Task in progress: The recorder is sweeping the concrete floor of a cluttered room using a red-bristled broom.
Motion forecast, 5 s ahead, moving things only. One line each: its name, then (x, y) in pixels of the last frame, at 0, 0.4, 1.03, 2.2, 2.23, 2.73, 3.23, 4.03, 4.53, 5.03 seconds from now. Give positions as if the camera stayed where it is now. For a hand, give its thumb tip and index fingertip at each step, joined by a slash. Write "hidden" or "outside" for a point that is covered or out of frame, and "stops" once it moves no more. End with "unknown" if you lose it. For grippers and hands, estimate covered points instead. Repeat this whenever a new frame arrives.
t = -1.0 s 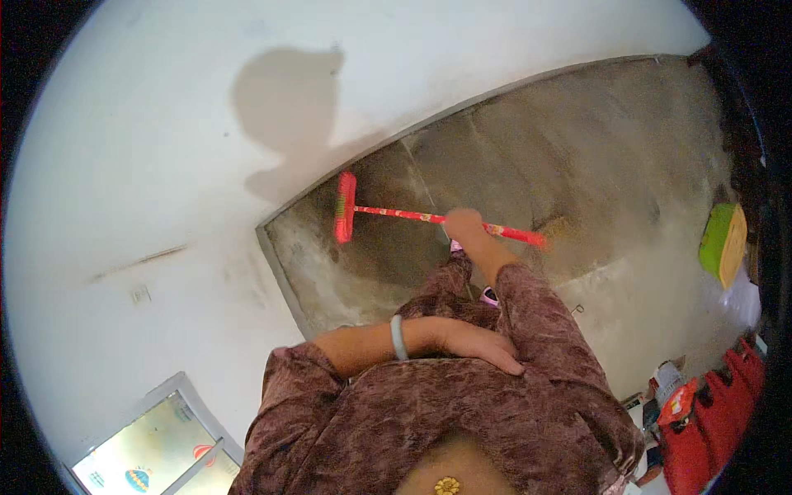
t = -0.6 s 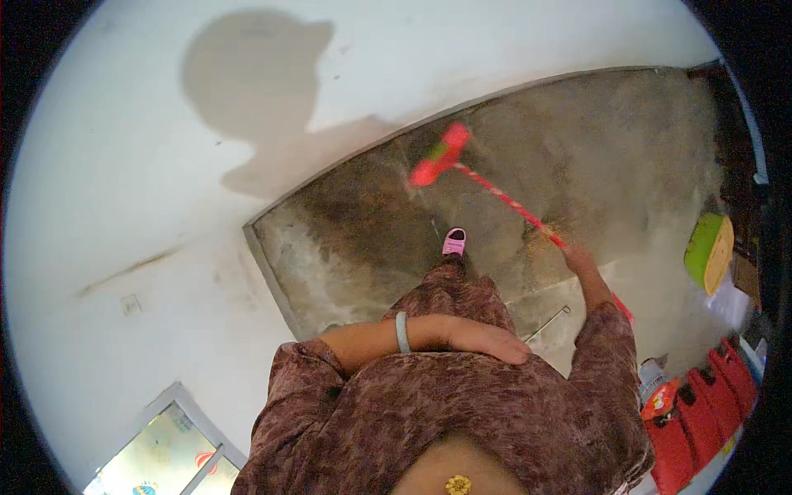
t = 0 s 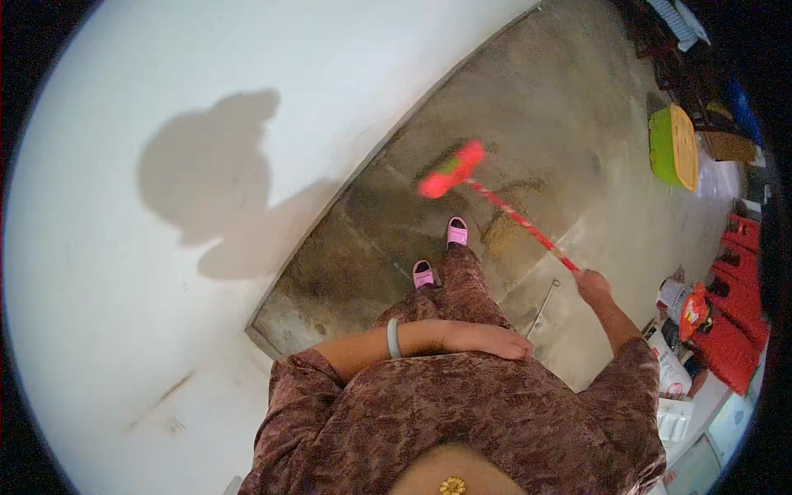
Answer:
red broom: (507, 210) (447, 191) (525, 183) (536, 176) (535, 177) (518, 157) (510, 148) (568, 198) (511, 128) (559, 134)
left hand: (512, 359)/(523, 364) (545, 286)/(550, 291) (595, 273)/(593, 309) (548, 246)/(539, 252) (551, 238)/(545, 245) (561, 218)/(556, 243) (575, 157)/(563, 163) (473, 127)/(465, 132) (443, 138)/(434, 146) (464, 133)/(455, 138)
right hand: (574, 275)/(580, 278) (493, 191)/(501, 192) (580, 248)/(586, 260) (581, 240)/(583, 250) (585, 245)/(587, 255) (567, 191)/(572, 199) (558, 177)/(560, 185) (620, 274)/(624, 288) (555, 132)/(557, 134) (603, 173)/(610, 190)

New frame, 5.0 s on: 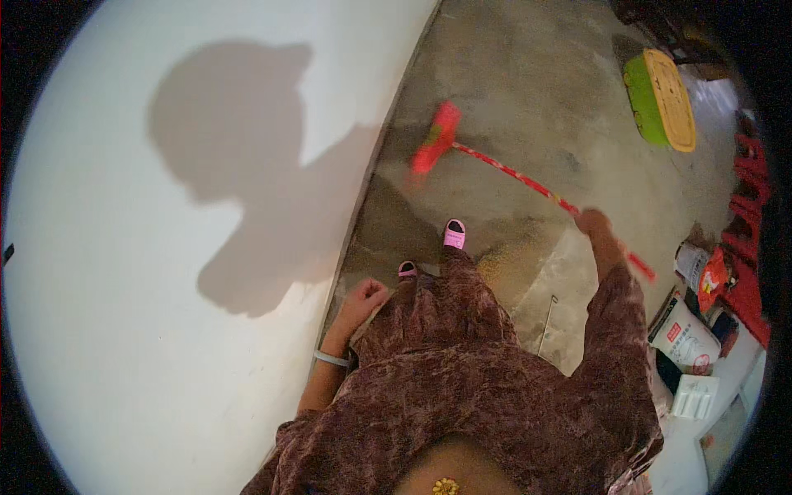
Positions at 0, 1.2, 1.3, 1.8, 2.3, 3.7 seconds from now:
red broom: (514, 173) (481, 163) (482, 155) (494, 148) (479, 140) (545, 56)
left hand: (385, 292)/(381, 293) (382, 214)/(372, 216) (374, 213)/(364, 214) (389, 198)/(380, 198) (414, 241)/(400, 248) (596, 171)/(583, 171)
right hand: (571, 208)/(585, 219) (535, 187)/(550, 197) (536, 176)/(551, 181) (569, 189)/(584, 198) (547, 128)/(555, 127) (552, 86)/(568, 94)

